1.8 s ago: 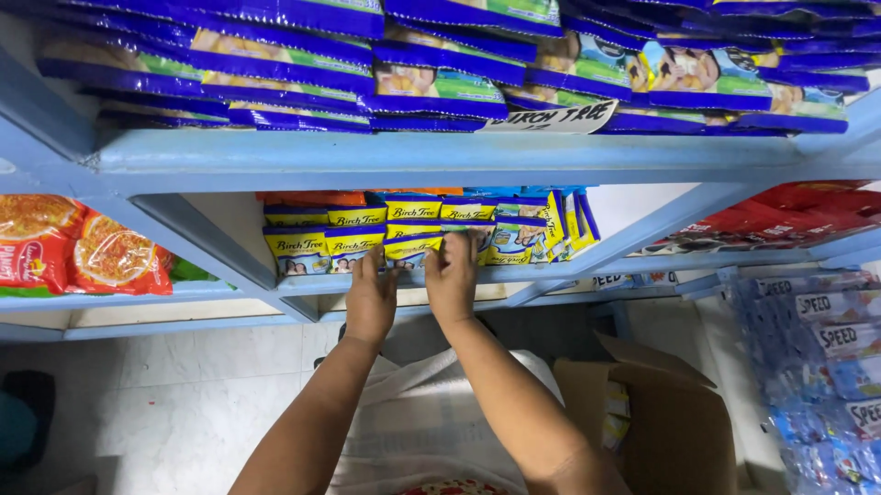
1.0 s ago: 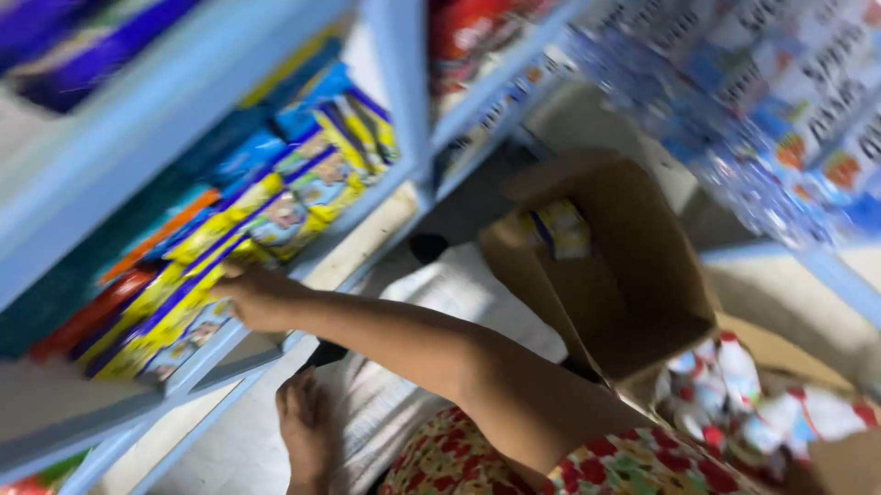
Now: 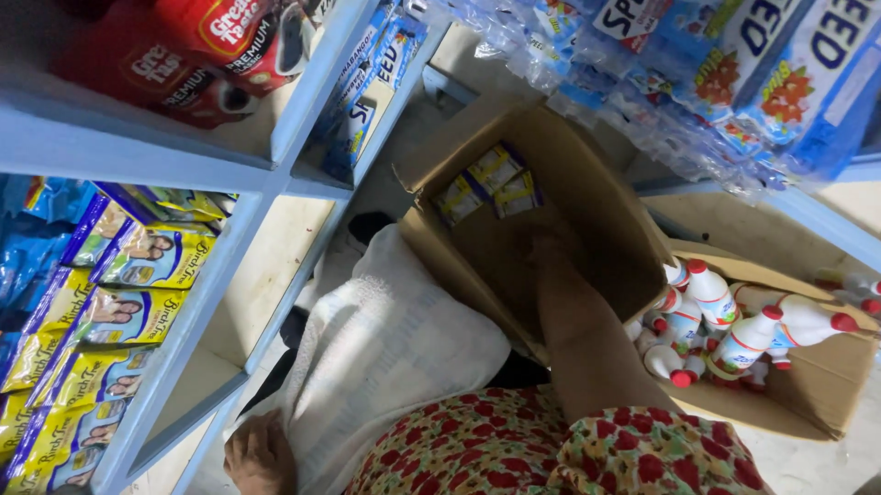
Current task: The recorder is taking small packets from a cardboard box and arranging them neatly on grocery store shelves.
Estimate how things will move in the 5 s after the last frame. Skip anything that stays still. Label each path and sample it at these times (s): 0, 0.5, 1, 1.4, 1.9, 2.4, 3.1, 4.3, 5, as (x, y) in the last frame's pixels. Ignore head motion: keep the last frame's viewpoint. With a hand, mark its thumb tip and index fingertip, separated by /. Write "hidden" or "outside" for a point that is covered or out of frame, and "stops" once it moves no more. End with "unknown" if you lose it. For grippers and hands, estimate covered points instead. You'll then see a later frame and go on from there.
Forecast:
yellow and blue Birch Tree sachet: (516, 197) (517, 200) (502, 188) (487, 191) (401, 263) (289, 458) outside (296, 491) (301, 440)
left hand: (274, 425)/(274, 413) (282, 413)/(282, 400) (276, 414)/(278, 402) (269, 420)/(270, 407) (257, 455)/(257, 439) outside outside outside outside
right hand: (528, 197)/(527, 191) (513, 213)/(513, 208) (493, 196)/(493, 191) (490, 213)/(491, 209) (437, 298)/(419, 294) outside outside outside (285, 464)/(271, 452)

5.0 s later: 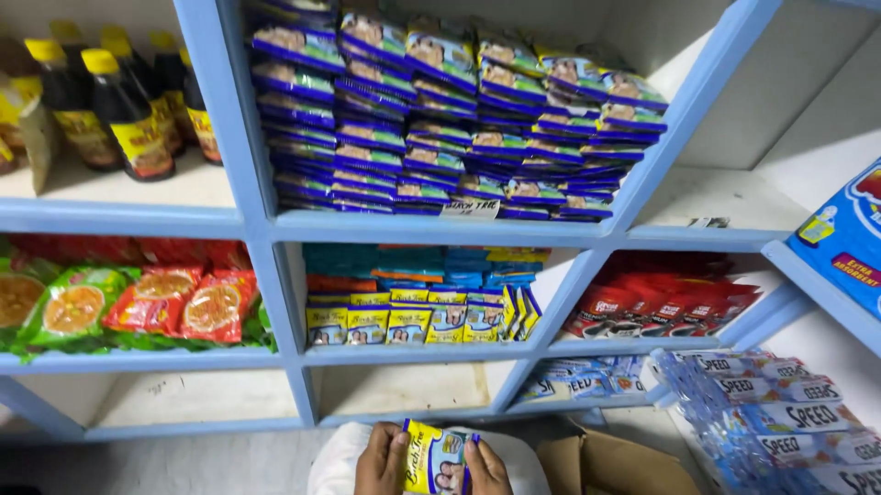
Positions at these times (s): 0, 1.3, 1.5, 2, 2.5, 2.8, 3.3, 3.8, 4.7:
yellow and blue Birch Tree sachet: (438, 459) (455, 292) (455, 193) (400, 43) (393, 28) (381, 24) (382, 39) (368, 33) hidden
left hand: (402, 434)/(403, 440) (363, 297)/(384, 284) (370, 251)/(383, 217) (382, 85)/(369, 44) (356, 46)/(363, 21) (352, 53)/(363, 18) (335, 91)/(360, 50) (354, 191)/(376, 152) outside/(350, 475)
right hand: (470, 441)/(456, 433) (509, 304)/(488, 284) (493, 216)/(479, 189) (431, 71)/(420, 33) (421, 51)/(408, 34) (403, 57)/(396, 39) (415, 84)/(406, 61) (385, 72)/(376, 30) (395, 247)/(384, 211)

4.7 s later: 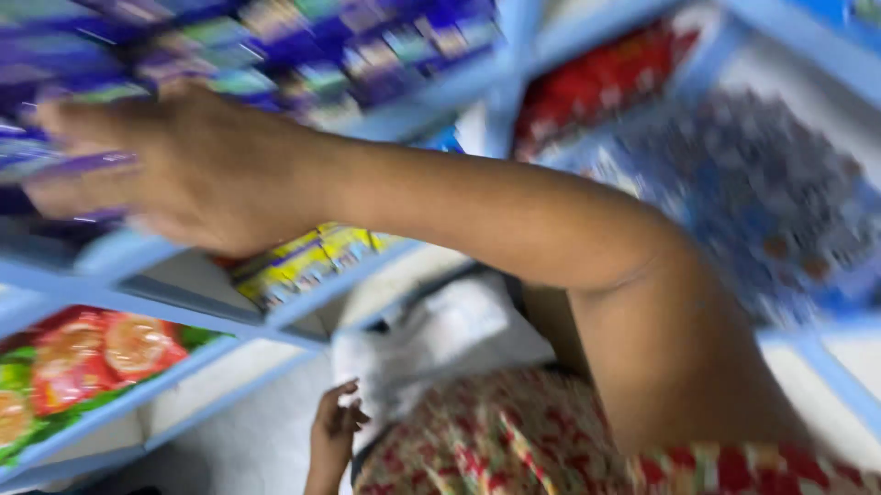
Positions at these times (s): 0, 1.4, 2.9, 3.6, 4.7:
strip of two Birch Tree sachets: hidden (558, 281) (538, 285) (486, 324) (416, 374)
left hand: (356, 406)/(353, 387) (371, 392)/(371, 383) (350, 394)/(351, 388) (451, 356)/(467, 317) (404, 365)/(400, 366)
right hand: (165, 218)/(82, 183) (550, 316)/(546, 316) (528, 302)/(524, 301) (490, 332)/(489, 330) (432, 372)/(420, 354)

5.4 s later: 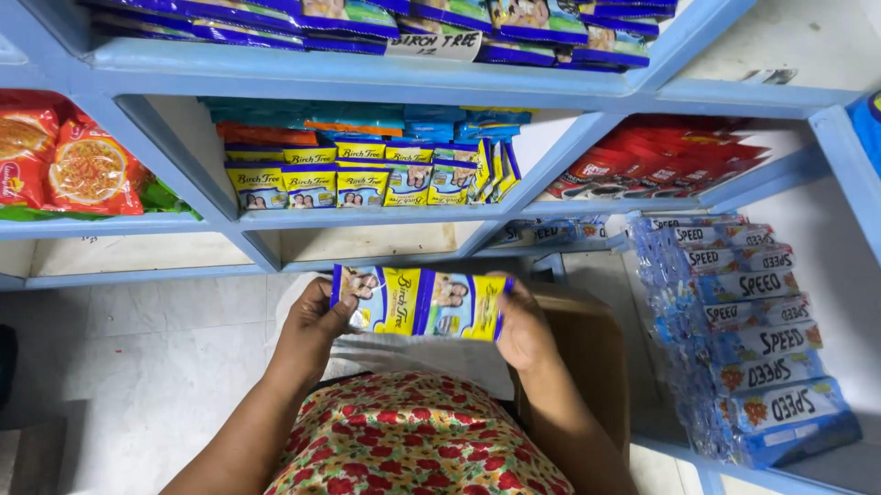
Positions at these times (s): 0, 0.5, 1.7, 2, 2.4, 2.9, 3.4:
strip of two Birch Tree sachets: (420, 302) (399, 313) (393, 347) (386, 334) (415, 259) (405, 44) outside
left hand: (351, 301)/(351, 303) (334, 305)/(333, 310) (377, 314)/(377, 319) (363, 304)/(368, 308) (374, 324)/(382, 305) (326, 186)/(318, 144) outside
right hand: (497, 296)/(493, 281) (452, 333)/(443, 313) (415, 319)/(414, 312) (405, 344)/(396, 329) (437, 254)/(425, 233) (478, 5)/outside outside

